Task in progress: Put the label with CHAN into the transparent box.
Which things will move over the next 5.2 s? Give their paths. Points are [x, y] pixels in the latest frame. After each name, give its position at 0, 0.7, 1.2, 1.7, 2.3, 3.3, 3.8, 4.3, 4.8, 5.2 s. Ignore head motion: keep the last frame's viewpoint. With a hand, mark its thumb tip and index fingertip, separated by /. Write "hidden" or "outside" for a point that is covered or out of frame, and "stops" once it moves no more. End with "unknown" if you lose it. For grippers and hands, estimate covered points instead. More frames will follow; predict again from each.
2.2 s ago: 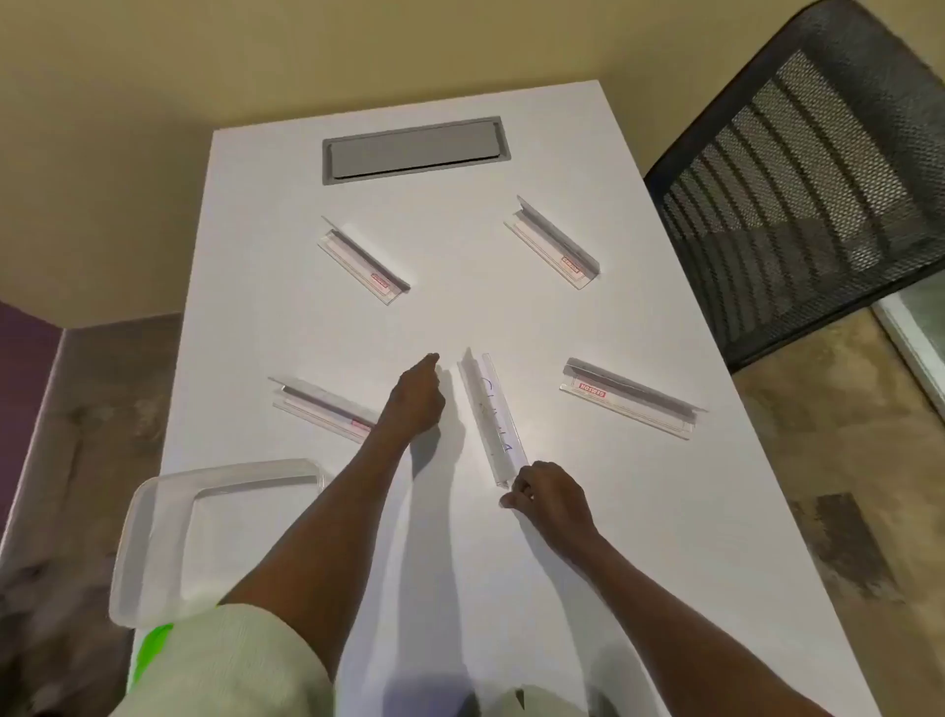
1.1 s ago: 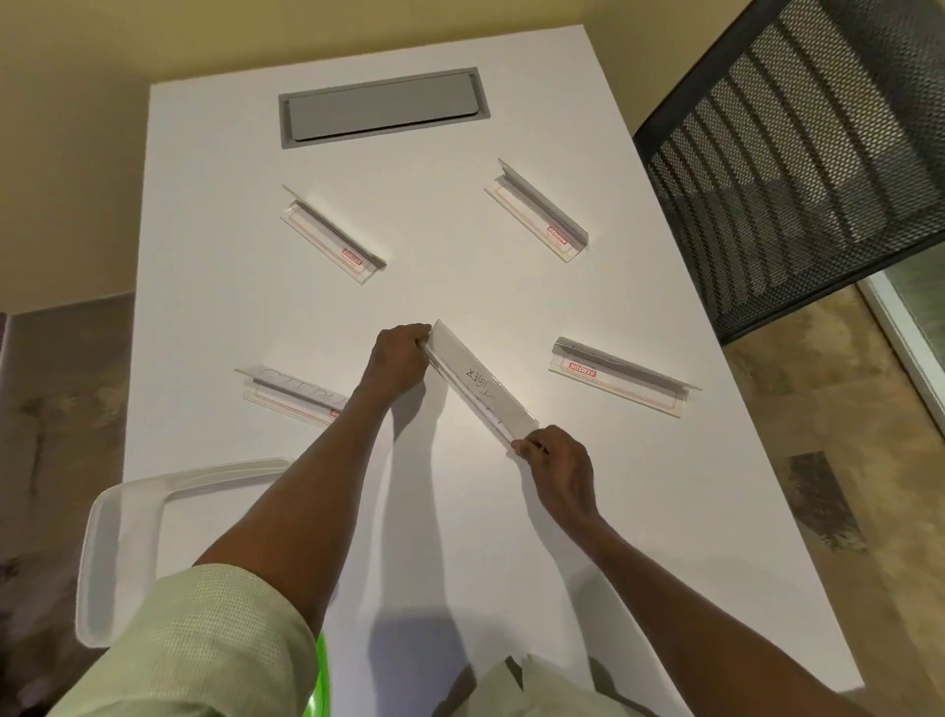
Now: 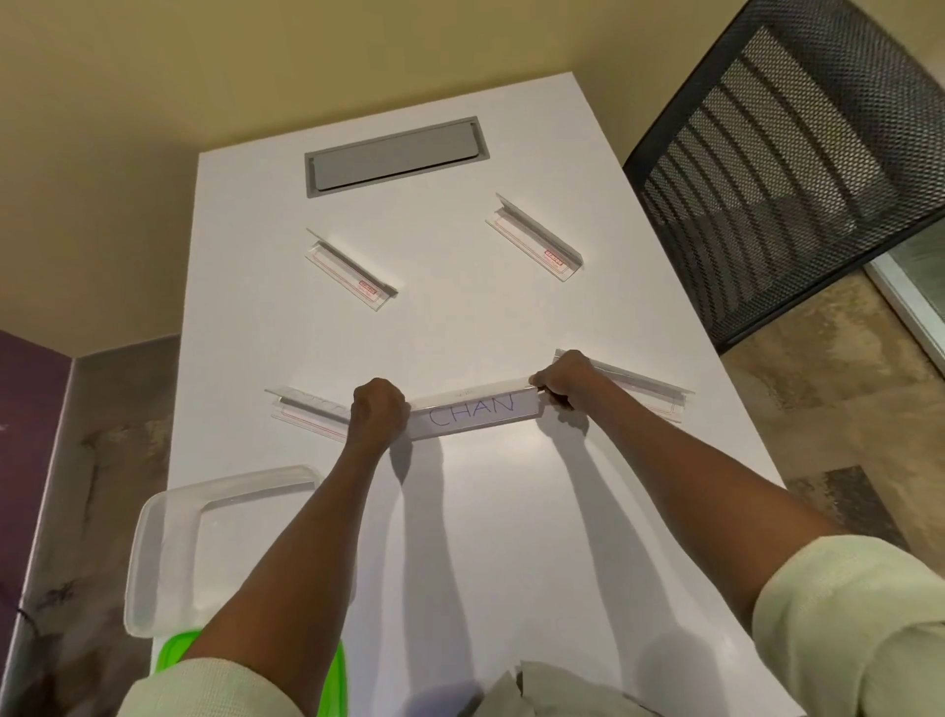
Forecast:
white CHAN name label: [472, 408] [470, 410] [470, 410] [471, 409] [463, 404] [293, 488] [209, 547] [236, 564] [253, 573] [253, 578]
left hand: [398, 403]/[408, 407] [403, 411]/[398, 400] [421, 438]/[412, 416] [417, 433]/[419, 419] [401, 413]/[406, 403] [213, 500]/[217, 462] [131, 557]/[140, 522] [170, 578]/[179, 551] [177, 590]/[193, 576] [178, 590]/[195, 579]
right hand: [533, 387]/[545, 382] [554, 379]/[554, 392] [535, 413]/[524, 386] [544, 409]/[533, 395] [534, 392]/[531, 397] [395, 491]/[391, 478] [287, 543]/[288, 523] [300, 546]/[294, 550] [276, 540]/[289, 544] [283, 541]/[289, 562]

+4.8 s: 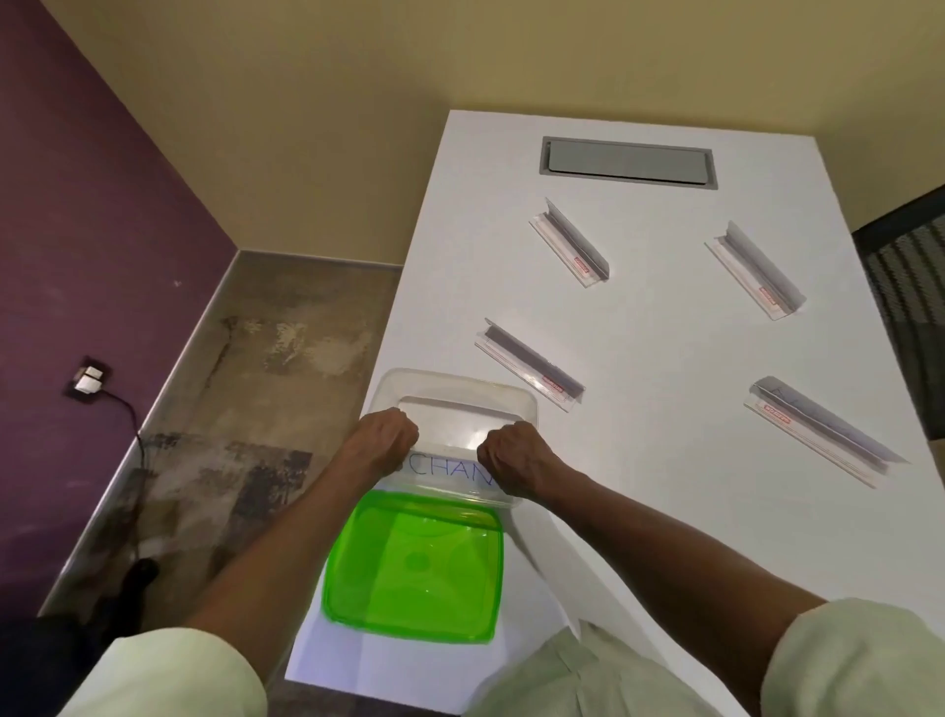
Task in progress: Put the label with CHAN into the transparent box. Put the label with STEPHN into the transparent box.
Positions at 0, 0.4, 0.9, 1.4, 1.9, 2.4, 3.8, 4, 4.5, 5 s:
white CHAN name label: [449, 466] [446, 469] [448, 477] [473, 465] stops
white STEPHN name label: [530, 364] [530, 364] [530, 364] [530, 364] [530, 364] [530, 364] [540, 359] [539, 360] [543, 350] [617, 329]
left hand: [391, 452]/[400, 447] [389, 453]/[398, 451] [388, 457]/[397, 456] [441, 426]/[433, 412] [512, 388]/[504, 404] [544, 367]/[535, 382] [484, 307]/[488, 315] [481, 304]/[491, 316] [494, 302]/[487, 299] [558, 322]/[553, 311]
right hand: [497, 441]/[498, 451] [496, 445]/[502, 464] [499, 461]/[502, 466] [509, 420]/[528, 434] [621, 421]/[635, 438] [684, 436]/[682, 444] [597, 385]/[593, 390] [589, 386]/[590, 391] [596, 385]/[600, 386] [679, 367]/[683, 366]

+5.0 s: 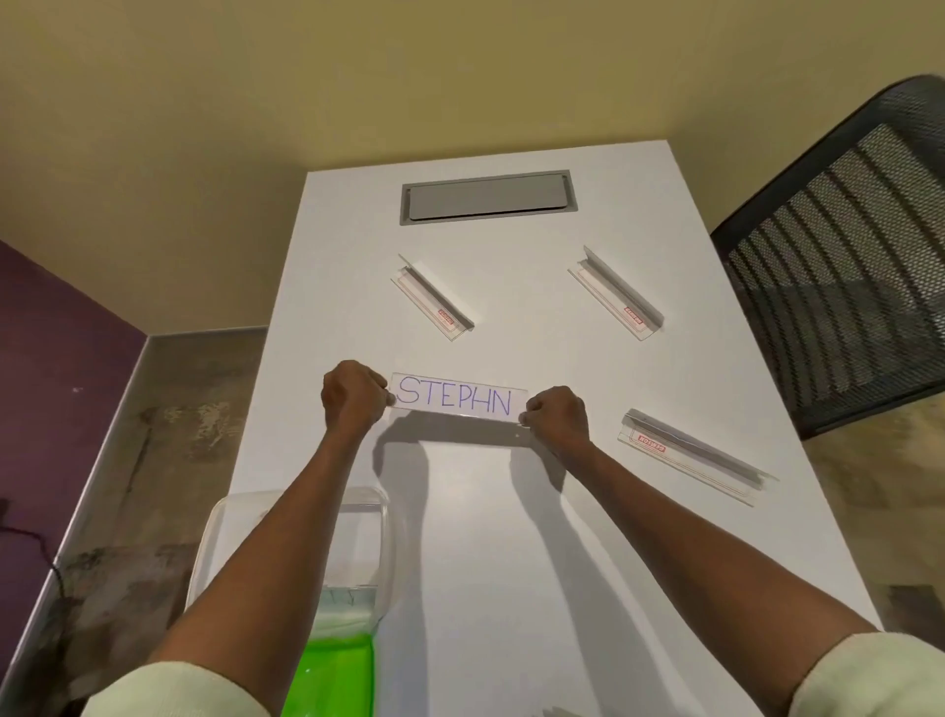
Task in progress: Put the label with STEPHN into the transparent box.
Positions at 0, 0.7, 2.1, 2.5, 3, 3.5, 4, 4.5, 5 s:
white STEPHN name label: [458, 398] [507, 422] [513, 438] [512, 437] [512, 437] [511, 438] [511, 436] [496, 439] [431, 472]
left hand: [393, 403]/[387, 392] [430, 437]/[443, 428] [435, 432]/[447, 426] [431, 450]/[447, 423] unknown
right hand: [529, 425]/[529, 426] [574, 434]/[572, 427] [603, 439]/[591, 424] [595, 438]/[583, 422] [578, 435]/[566, 409] [578, 437]/[567, 424] [576, 436]/[572, 424] [572, 441]/[570, 418] [516, 491]/[518, 467]

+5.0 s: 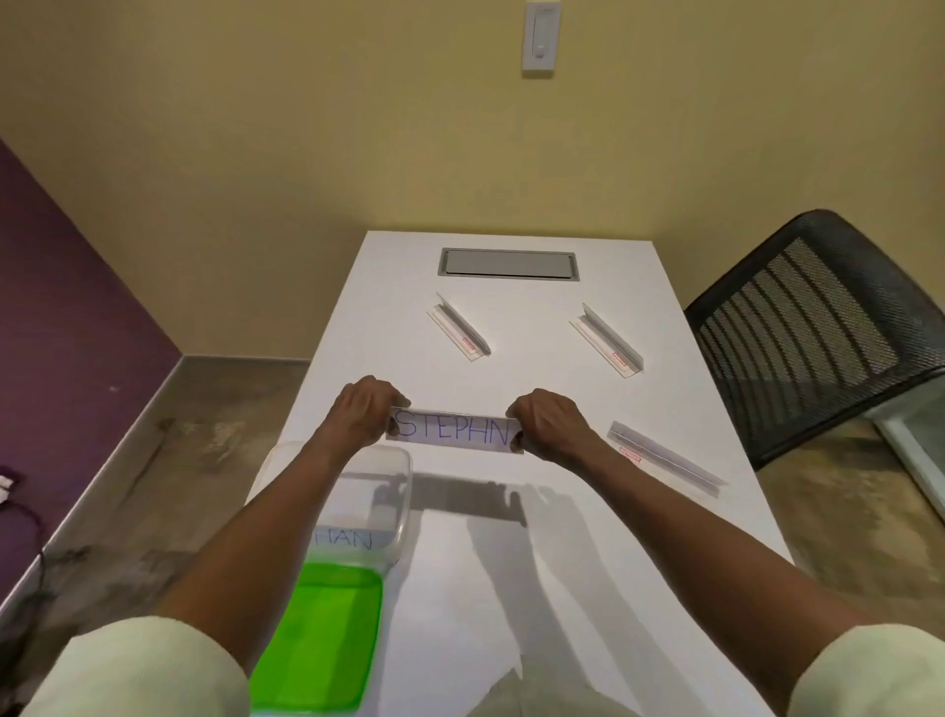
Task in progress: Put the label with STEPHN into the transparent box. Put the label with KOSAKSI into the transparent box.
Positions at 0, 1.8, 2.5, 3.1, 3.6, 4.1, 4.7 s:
white STEPHN name label: [455, 429] [338, 484] [336, 484] [335, 488] [349, 489] stops
left hand: [382, 413]/[401, 396] [287, 459]/[288, 468] [298, 472]/[294, 470] [291, 463]/[295, 472] [314, 452]/[306, 453] [388, 428]/[375, 449] [517, 417]/[504, 430]
right hand: [521, 441]/[524, 425] [376, 463]/[379, 478] unknown

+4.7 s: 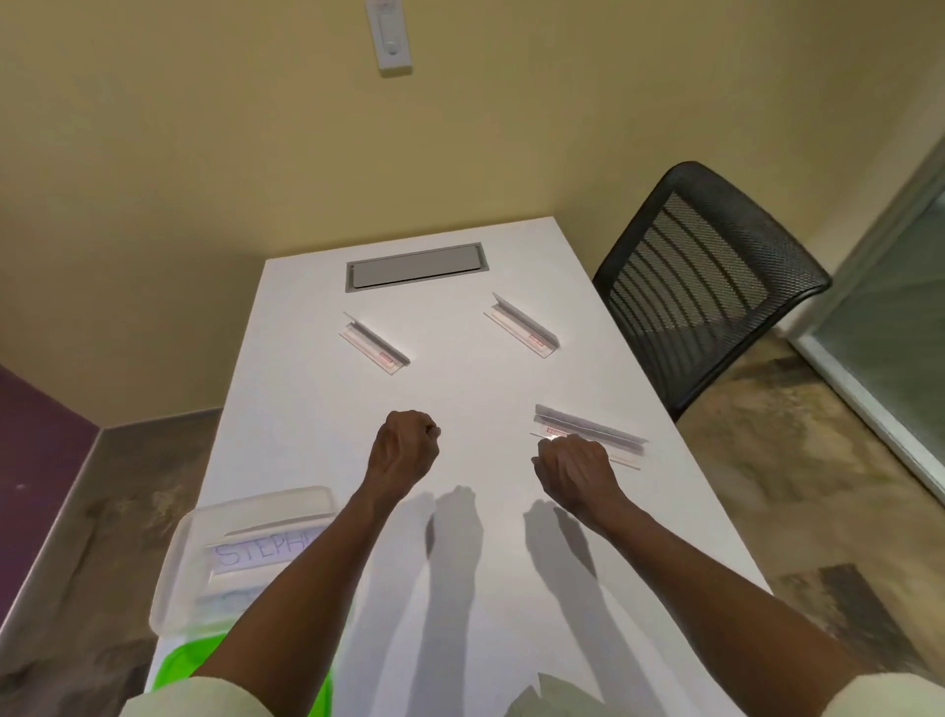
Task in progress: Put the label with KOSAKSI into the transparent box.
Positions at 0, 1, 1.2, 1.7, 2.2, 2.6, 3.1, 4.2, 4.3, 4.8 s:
white KOSAKSI name label: [591, 433] [591, 433] [592, 436] [585, 438] [573, 406] [554, 418] [540, 439] stops
left hand: [425, 430]/[413, 446] [525, 385]/[526, 395] [540, 383]/[537, 397] [535, 400]/[529, 415] [523, 404]/[513, 411] [505, 426]/[497, 423] [490, 448]/[488, 448] [472, 458]/[474, 453] [470, 454]/[471, 437] [491, 465]/[492, 431]
right hand: [554, 473]/[563, 477] [669, 425]/[667, 434] [665, 431]/[667, 437] [646, 430]/[647, 435] [639, 418]/[640, 422] [619, 431]/[622, 442] [607, 443]/[604, 452] [613, 454]/[613, 447] [611, 452]/[608, 431] [601, 448]/[586, 427]

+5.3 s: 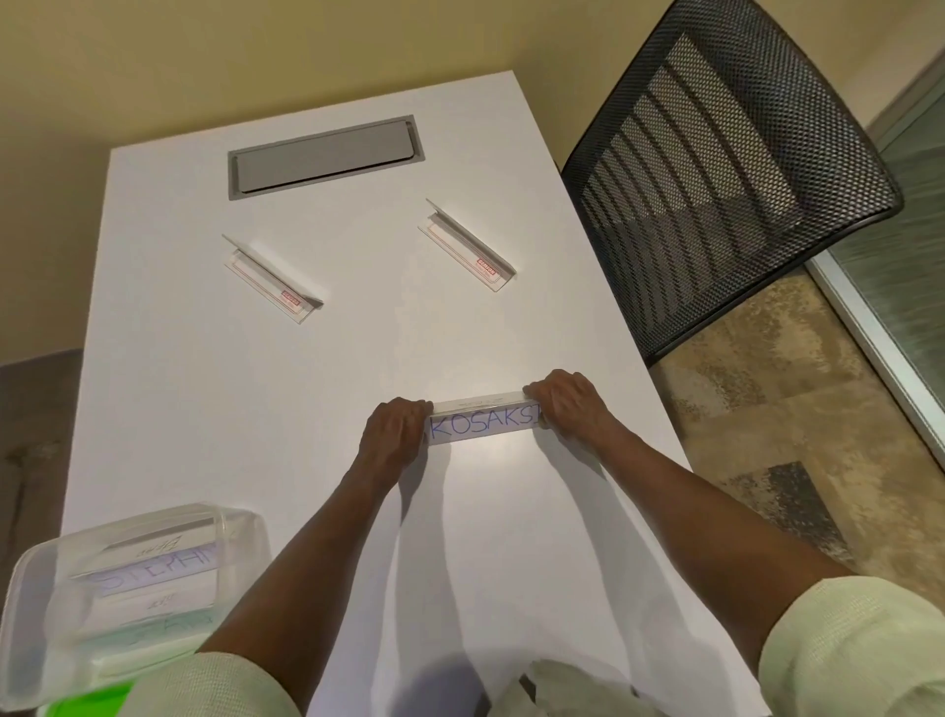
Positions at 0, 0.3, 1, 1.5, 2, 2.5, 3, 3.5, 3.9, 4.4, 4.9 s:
white KOSAKSI name label: [481, 418] [481, 417] [457, 429] [392, 455] [268, 515] [146, 586] [75, 634] [89, 644] [113, 641] [113, 655] [121, 655]
left hand: [420, 409]/[423, 422] [416, 417]/[422, 421] [380, 435]/[391, 410] [300, 472]/[316, 436] [170, 538]/[180, 493] [30, 618]/[57, 567] outside outside/[14, 641] [4, 677]/[28, 659] outside [30, 645]/[68, 612]
right hand: [552, 409]/[539, 393] [547, 402]/[532, 390] [523, 417]/[512, 393] [479, 444]/[472, 435] [359, 502]/[355, 490] [247, 557]/[244, 550] [162, 603]/[166, 580] [197, 624]/[184, 618] [158, 599]/[174, 588] [156, 597]/[184, 595] [162, 608]/[175, 595]

